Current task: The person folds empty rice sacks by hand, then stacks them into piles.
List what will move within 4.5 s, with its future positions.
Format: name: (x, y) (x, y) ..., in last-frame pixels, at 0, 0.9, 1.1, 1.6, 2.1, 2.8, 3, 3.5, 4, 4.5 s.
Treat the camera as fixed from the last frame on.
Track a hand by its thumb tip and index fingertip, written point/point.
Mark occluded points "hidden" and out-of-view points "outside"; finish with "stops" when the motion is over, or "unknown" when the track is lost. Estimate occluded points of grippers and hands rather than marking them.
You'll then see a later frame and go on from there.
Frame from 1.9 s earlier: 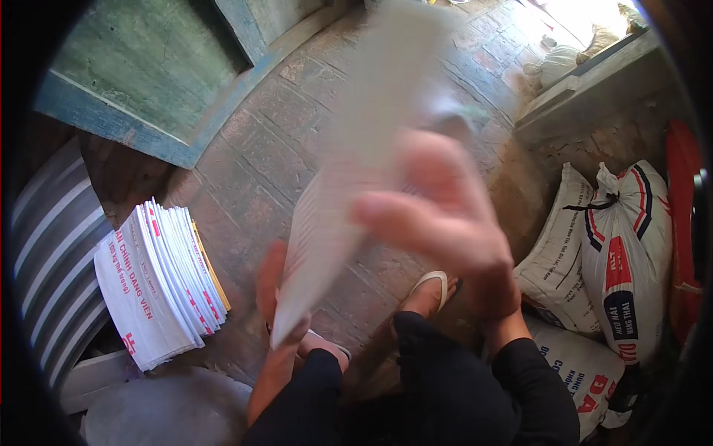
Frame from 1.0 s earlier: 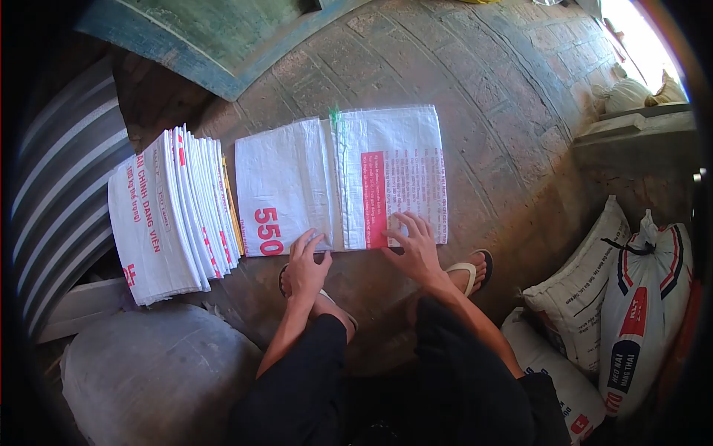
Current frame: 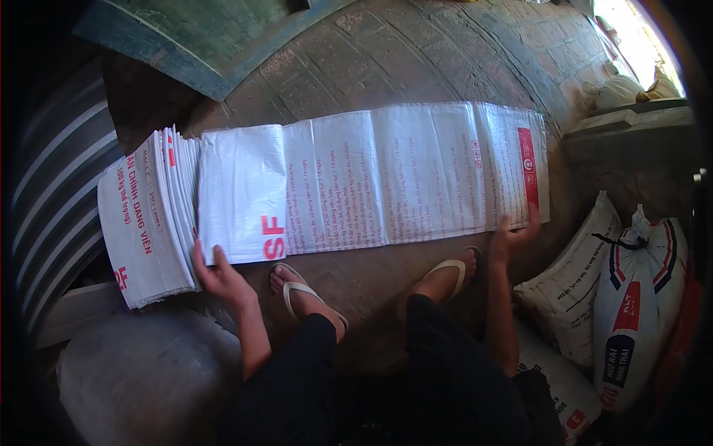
white woven sack printed 550SF: (373, 178) (405, 174) (404, 174) (434, 175) (453, 181) (388, 177) (414, 167) (417, 177) (455, 165) (532, 188)
left hand: (215, 250)/(196, 243) (297, 249)/(280, 234) (288, 249)/(275, 241) (387, 276)/(385, 250) (379, 238)/(374, 229) (332, 228)/(327, 222) (410, 264)/(407, 238) (374, 233)/(369, 223) (351, 260)/(353, 244) (293, 282)/(293, 277)
right hand: (510, 214)/(528, 208) (388, 239)/(388, 220) (386, 244)/(382, 229) (384, 260)/(386, 247) (388, 246)/(383, 249) (381, 249)/(388, 230) (382, 253)/(382, 239) (382, 241)/(374, 241) (468, 206)/(461, 198) (519, 219)/(514, 206)

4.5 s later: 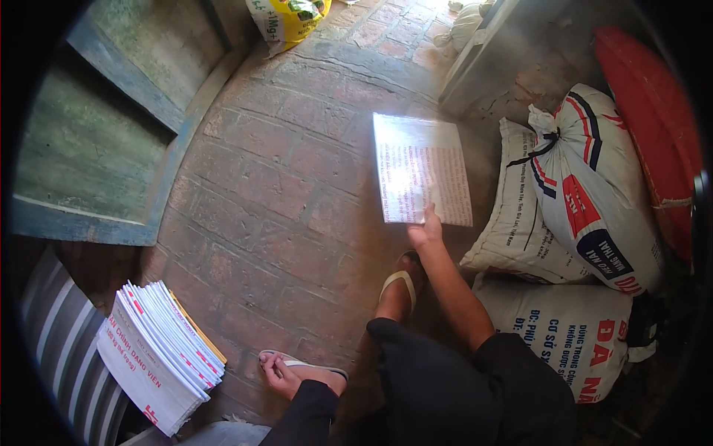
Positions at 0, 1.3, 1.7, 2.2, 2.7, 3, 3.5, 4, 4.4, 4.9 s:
white woven sack printed 550SF: (421, 171) (441, 184) stops
white woven sack printed 562F: (143, 368) (143, 368) (143, 368) (143, 368) (130, 359) (119, 275) (202, 151) (300, 216) stops
left hand: (275, 360)/(274, 356) (159, 344)/(158, 336) (118, 361)/(113, 361) (162, 369)/(156, 365) (105, 337)/(100, 331) unknown
right hand: (432, 201)/(422, 194) (312, 167)/(311, 171) (91, 142)/(93, 148) (219, 254)/(217, 256) (211, 339)/(231, 350) (172, 307)/(162, 330) (290, 59)/(298, 22) (383, 295)/(382, 288) (355, 328)/(355, 322) (369, 227)/(370, 223)

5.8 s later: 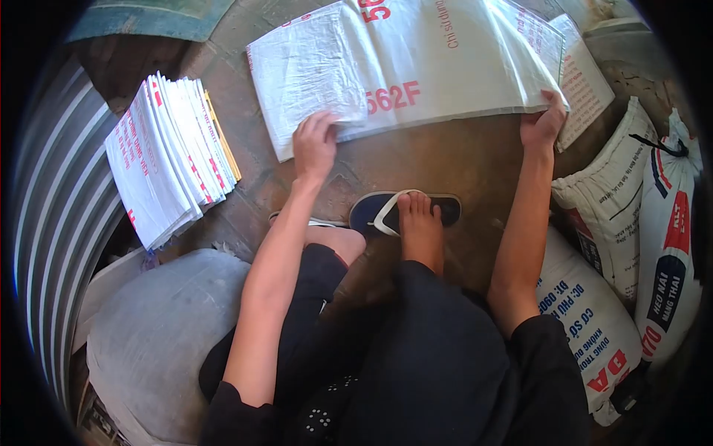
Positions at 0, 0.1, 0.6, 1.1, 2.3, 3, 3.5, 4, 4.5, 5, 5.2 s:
white woven sack printed 562F: (403, 67) (407, 62) (399, 62) (416, 61) (380, 60) (357, 55) (405, 59) (407, 59) (410, 60) (416, 57) (467, 46)
left hand: (336, 125)/(329, 113) (295, 113)/(291, 113) (221, 122)/(222, 125) (332, 124)/(321, 106) (304, 107)/(297, 98) (234, 76)/(233, 72) (403, 105)/(401, 94) (360, 109)/(347, 91) (359, 112)/(340, 101) (374, 96)/(380, 94) (386, 97)/(396, 97)
right hand: (547, 85)/(542, 79) (559, 94)/(546, 83) (582, 90)/(584, 84) (578, 87)/(574, 82) (423, 122)/(429, 90) (461, 103)/(469, 90) (477, 93)/(469, 88) (468, 95)/(478, 86) (481, 106)/(489, 110) (447, 96)/(437, 93) (506, 63)/(499, 53)

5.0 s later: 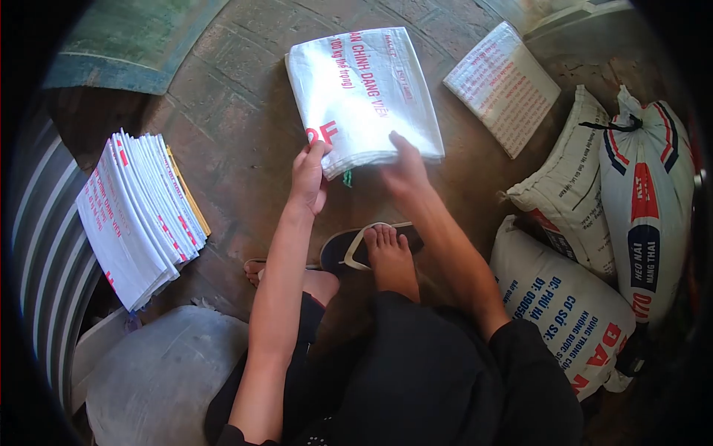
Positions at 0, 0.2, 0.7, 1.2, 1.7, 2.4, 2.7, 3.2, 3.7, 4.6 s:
white woven sack printed 562F: (363, 98) (410, 80) (500, 93) stops
white woven sack printed 552SF: (119, 225) (119, 225) (119, 225) (119, 225) (111, 244) (114, 234) (230, 172) (304, 137) (303, 120) (293, 127)
left hand: (328, 141)/(333, 137) (339, 141)/(348, 139) (335, 146)/(341, 143) (240, 175)/(247, 164) (132, 199)/(120, 204) (126, 190)/(122, 187) (261, 145)/(256, 120) (245, 163)/(240, 162) (272, 201)/(265, 185) (313, 183)/(315, 170)
right hand: (397, 128)/(387, 126) (449, 88)/(441, 79) (493, 120)/(481, 115) (498, 108)/(489, 104) (436, 117)/(435, 119) (377, 134)/(370, 132) (335, 132)/(311, 141) (377, 137)/(371, 129) (354, 171)/(359, 140) (328, 193)/(311, 173)

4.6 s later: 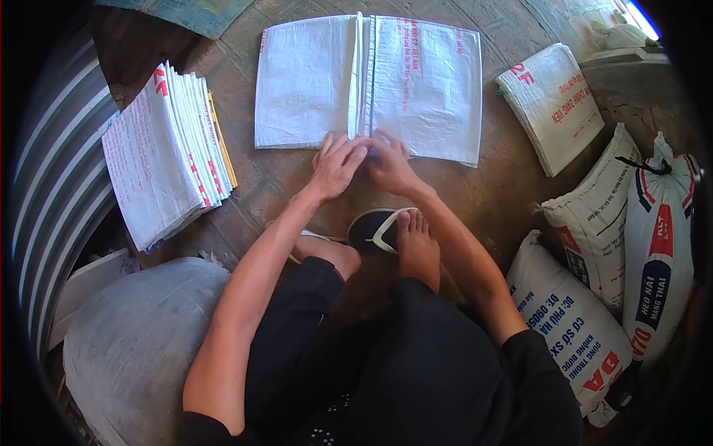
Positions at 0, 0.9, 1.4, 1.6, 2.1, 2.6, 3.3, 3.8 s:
white woven sack printed 552SF: (368, 87) (369, 87) (362, 86) (331, 89) (385, 92) (394, 88) (418, 86) (417, 86)
left hand: (365, 152)/(366, 141) (357, 156)/(344, 127) (201, 101)/(183, 85) (151, 123)/(144, 114) (146, 136)/(151, 129) (204, 118)/(197, 94) (279, 139)/(261, 127) (265, 137)/(268, 136)
right hand: (373, 167)/(360, 144) (365, 156)/(373, 126) (372, 147)/(386, 124) (392, 136)/(399, 120) (576, 152)/(579, 161) (532, 129)/(559, 130) (370, 156)/(369, 135) (367, 155)/(373, 124)

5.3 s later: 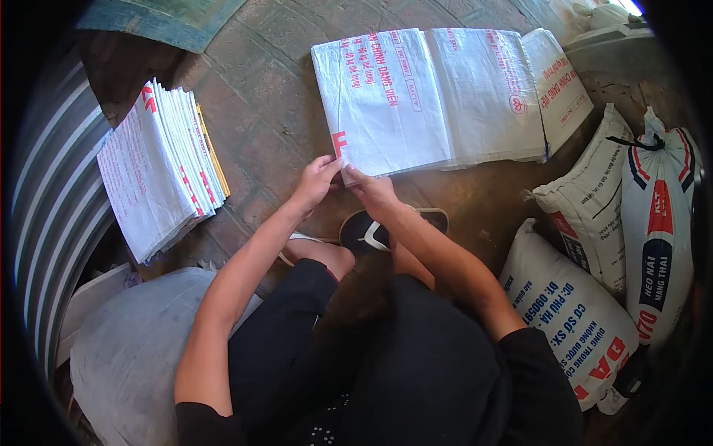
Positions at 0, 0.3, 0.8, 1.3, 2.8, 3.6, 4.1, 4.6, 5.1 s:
white woven sack printed 552SF: (429, 100) (427, 104) (418, 105) (411, 103) (434, 76) (516, 67) (540, 99) stops
left hand: (340, 160)/(340, 157) (333, 159)/(336, 158) (317, 154)/(318, 146) (318, 155)/(317, 145) (356, 145)/(365, 144) (356, 153)/(368, 152) (353, 167)/(361, 164) (353, 168)/(359, 163) (173, 129)/(173, 115)
right hand: (351, 166)/(354, 163) (367, 174)/(370, 177) (508, 150)/(504, 168) (462, 120)/(477, 111) (461, 122)/(449, 120) (535, 104)/(530, 91) (524, 121)/(517, 116) (524, 107)/(516, 104) (470, 120)/(468, 119)

